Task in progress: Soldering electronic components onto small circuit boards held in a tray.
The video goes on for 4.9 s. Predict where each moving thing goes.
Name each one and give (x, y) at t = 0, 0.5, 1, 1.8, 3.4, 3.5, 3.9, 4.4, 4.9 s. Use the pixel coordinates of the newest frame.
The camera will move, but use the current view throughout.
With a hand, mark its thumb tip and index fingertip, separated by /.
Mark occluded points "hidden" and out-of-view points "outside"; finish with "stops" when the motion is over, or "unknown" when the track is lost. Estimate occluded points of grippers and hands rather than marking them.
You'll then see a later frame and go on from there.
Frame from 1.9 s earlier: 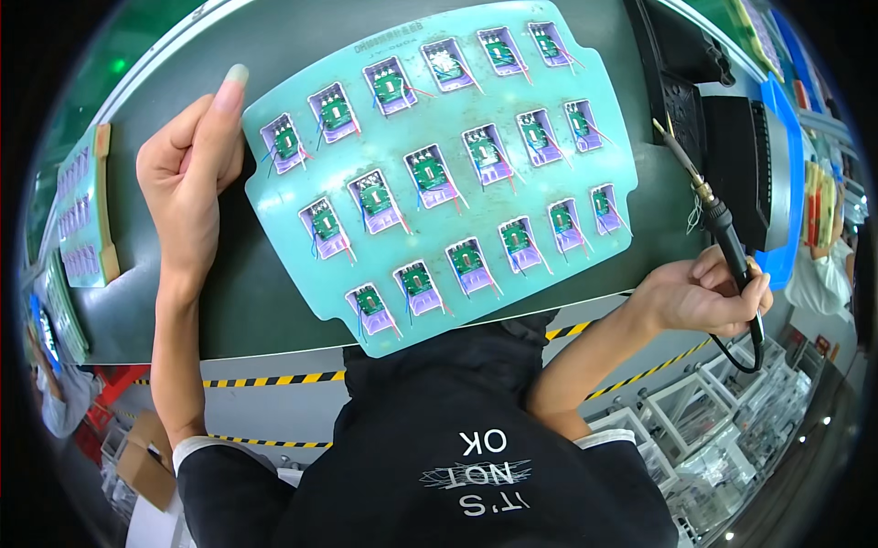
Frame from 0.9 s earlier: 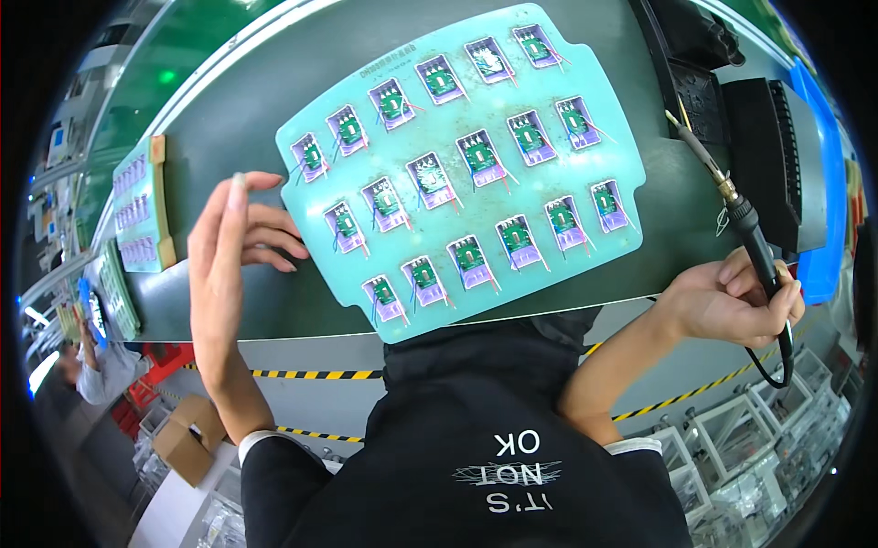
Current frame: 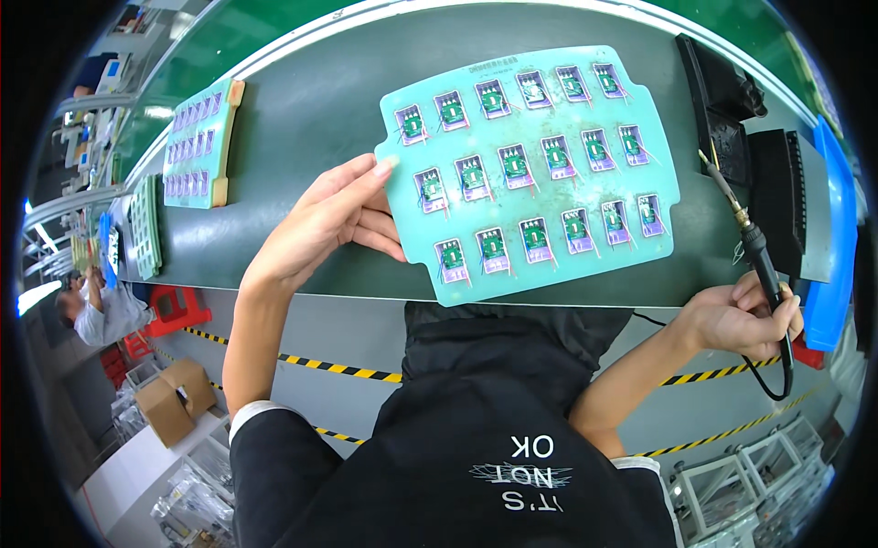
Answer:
black soldering iron: (753, 240) (753, 239) (766, 235) (773, 240) (763, 252) (764, 251) (758, 249) (753, 248) (752, 258)
teal slotted cover plate: (531, 167) (536, 172) (559, 181) (577, 199) (548, 199) (545, 197) (537, 197) (530, 186) (521, 158)
yellow tray of circuit boards: (531, 167) (535, 172) (550, 179) (564, 190) (550, 186) (547, 184) (542, 187) (538, 179) (530, 156)
left hand: (390, 160)/(414, 181) (414, 157)/(423, 179) (418, 162)/(440, 174) (432, 168)/(447, 170) (425, 178)/(434, 181) (421, 176)/(431, 179) (408, 179)/(425, 164) (418, 175)/(424, 160) (406, 120)/(409, 152)
right hand: (796, 299)/(776, 299) (797, 299)/(777, 301) (808, 293)/(790, 289) (816, 291)/(799, 286) (805, 310)/(795, 293) (806, 308)/(795, 293) (800, 301)/(786, 305) (796, 304)/(778, 305) (787, 311)/(774, 311)

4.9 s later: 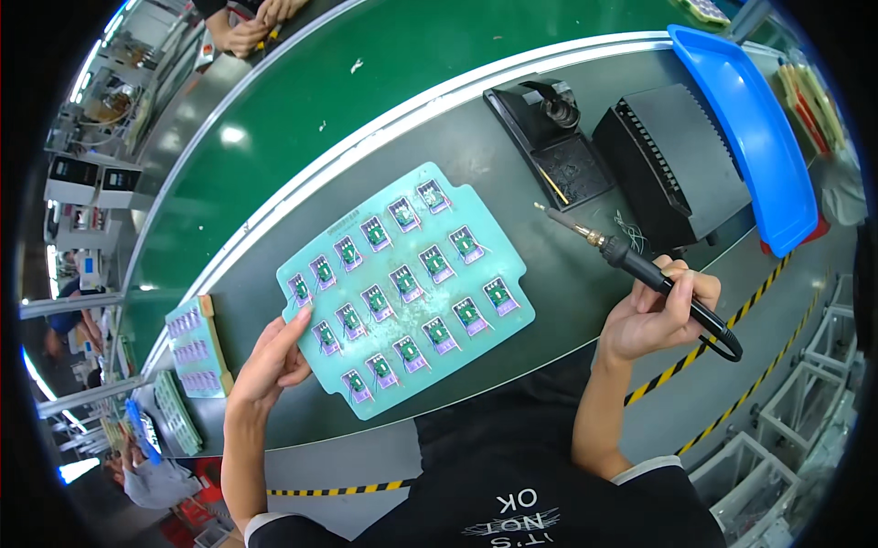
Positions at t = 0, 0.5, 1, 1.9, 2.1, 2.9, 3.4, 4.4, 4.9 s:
black soldering iron: (624, 256) (632, 281) (649, 288) (657, 285) (640, 265) (664, 247) (647, 238) (644, 229) (617, 240)
teal slotted cover plate: (398, 290) (385, 271) (320, 193) (338, 76) (321, 72) (234, 240) (178, 414) (183, 404) (174, 410)
yellow tray of circuit boards: (398, 290) (387, 273) (330, 204) (350, 74) (327, 71) (359, 64) stops
left hand: (305, 310)/(324, 323) (296, 283)/(316, 271) (240, 230)/(257, 209) (300, 129)/(339, 128) (303, 113)/(339, 111) (144, 303)/(166, 295) (180, 453)/(184, 444) (185, 448)/(197, 457) (177, 362)/(187, 355)
right hand: (690, 277)/(677, 286) (684, 296)/(670, 309) (679, 289)/(666, 294) (672, 276)/(664, 284) (682, 265)/(666, 274) (720, 249)/(701, 255) (714, 246)/(693, 249) (694, 231)/(676, 235) (680, 247)/(665, 252)

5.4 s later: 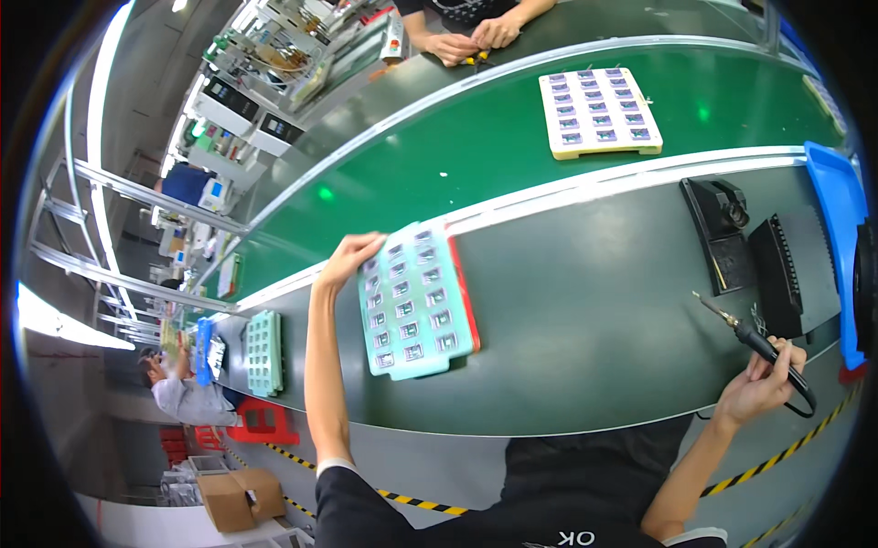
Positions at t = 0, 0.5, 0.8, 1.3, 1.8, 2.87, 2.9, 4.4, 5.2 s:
black soldering iron: (752, 337) (757, 326) (767, 328) (778, 322) (788, 320) (786, 314) (786, 314) (780, 322) (758, 305)
red circuit board tray with teal cover: (414, 300) (510, 331) (513, 329) (514, 335) (520, 347) (540, 350) (538, 351) (529, 338) (539, 343)
left hand: (379, 247)/(387, 248) (551, 237)/(560, 229) (429, 271)/(447, 274) (427, 278)/(443, 284) (429, 291)/(449, 304) (443, 304)/(460, 310) (442, 304)/(459, 310) (442, 302)/(457, 308) (447, 308)/(465, 308)
right hand: (788, 345)/(776, 356) (796, 343)/(782, 346) (804, 345)/(792, 342) (817, 338)/(801, 343) (822, 335)/(804, 336) (820, 333)/(799, 365) (819, 332)/(798, 365) (818, 336)/(797, 344) (793, 339)/(776, 343)

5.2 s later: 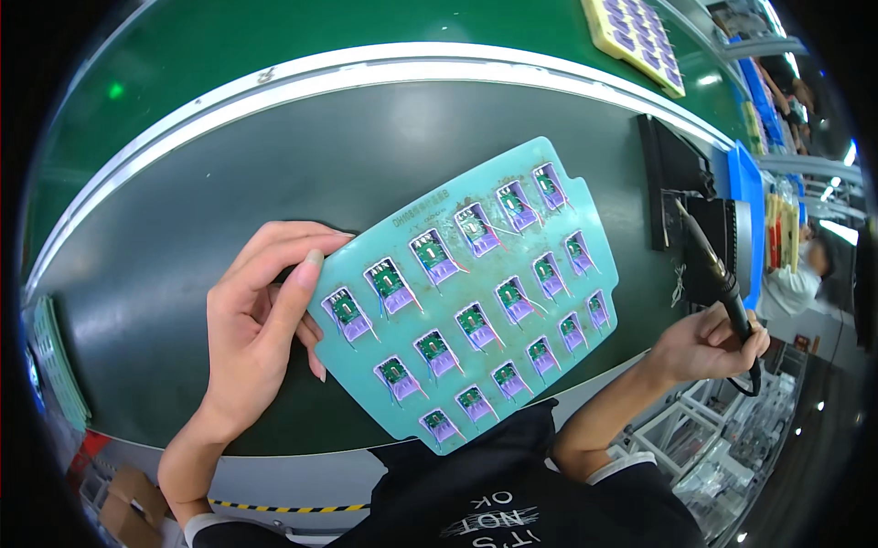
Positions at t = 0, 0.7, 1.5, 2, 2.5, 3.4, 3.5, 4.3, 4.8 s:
black soldering iron: (726, 288) (559, 372) (536, 350) (528, 340) (527, 339) (689, 344) (706, 328) (689, 309) (689, 305)
left hand: (314, 262)/(344, 252) (309, 254)/(320, 218) (309, 255)/(326, 228) unknown
right hand: (757, 332)/(741, 329) (616, 489)/(639, 433) (585, 464)/(613, 405) (587, 456)/(603, 392) (593, 445)/(610, 406) (730, 422)/(712, 411) (739, 398)/(722, 391) (725, 357)/(713, 350) (724, 356)/(711, 347)

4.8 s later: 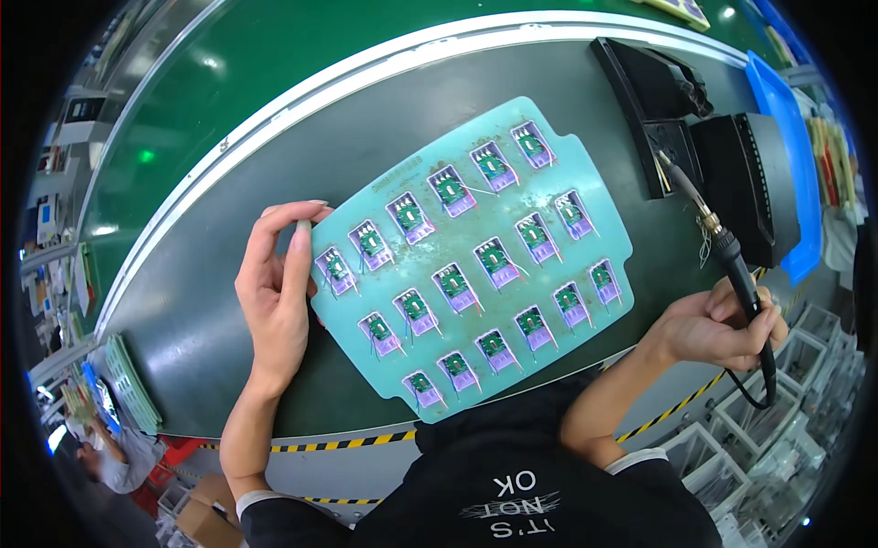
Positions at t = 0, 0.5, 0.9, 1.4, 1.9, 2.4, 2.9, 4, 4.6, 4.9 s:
black soldering iron: (726, 251) (737, 251) (738, 249) (739, 249) (739, 255) (744, 269) (736, 263) (728, 250) (708, 283) (558, 309)
red circuit board tray with teal cover: (469, 267) (443, 260) (417, 247) (417, 241) (427, 238) (460, 241) (474, 249) (491, 260) (486, 263) (476, 263)
left hand: (304, 233)/(316, 209) (314, 241)/(331, 222) (314, 248)/(327, 223) (316, 256)/(328, 225) (314, 263)/(326, 232) (321, 256)/(335, 232) (317, 253)/(334, 227) (321, 235)/(340, 211) (335, 232)/(350, 210) (335, 251)/(349, 229)
right hand: (774, 314)/(758, 302) (785, 315)/(759, 312) (785, 306)/(758, 307) (785, 304)/(761, 308) (785, 307)/(762, 311) (782, 313)/(760, 320) (781, 308)/(762, 320) (778, 306)/(760, 300) (773, 348)/(746, 344) (645, 433)/(660, 362)

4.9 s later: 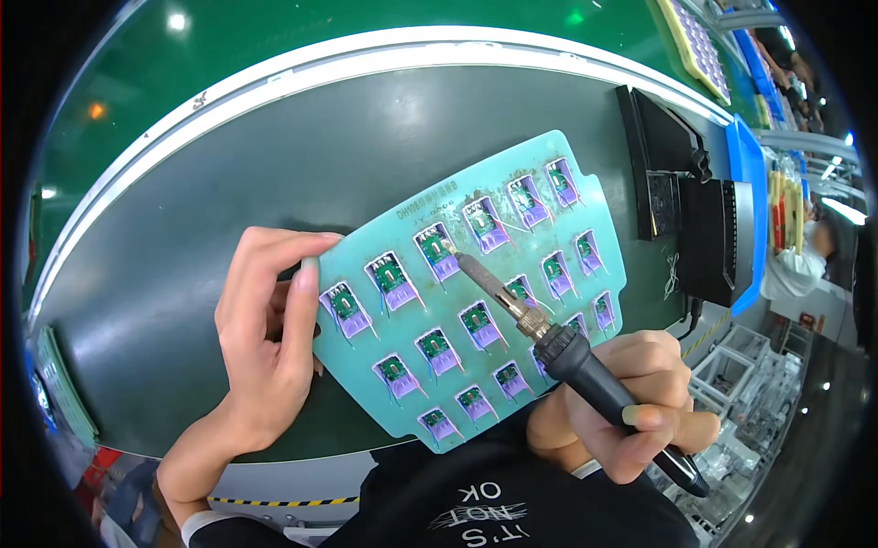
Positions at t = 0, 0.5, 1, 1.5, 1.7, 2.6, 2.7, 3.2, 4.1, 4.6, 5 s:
black soldering iron: (568, 356) (546, 343) (547, 340) (550, 338) (633, 349) (702, 287) (701, 285) (694, 283) (694, 285) (705, 292) (674, 264)
red circuit board tray with teal cover: (473, 297) (466, 304) (470, 302) (474, 300) (475, 301) (480, 292) (482, 290) (485, 284) (488, 281) (498, 283) (495, 283)
right hand: (650, 464)/(659, 406) (621, 457)/(645, 392) (624, 427)/(632, 398) (633, 427)/(635, 396) (705, 422)/(697, 399) (740, 334)/(722, 329) (741, 333)/(722, 330) (736, 328)/(717, 327) (737, 330)/(717, 328) (746, 347)/(726, 344) (745, 341)/(734, 311)

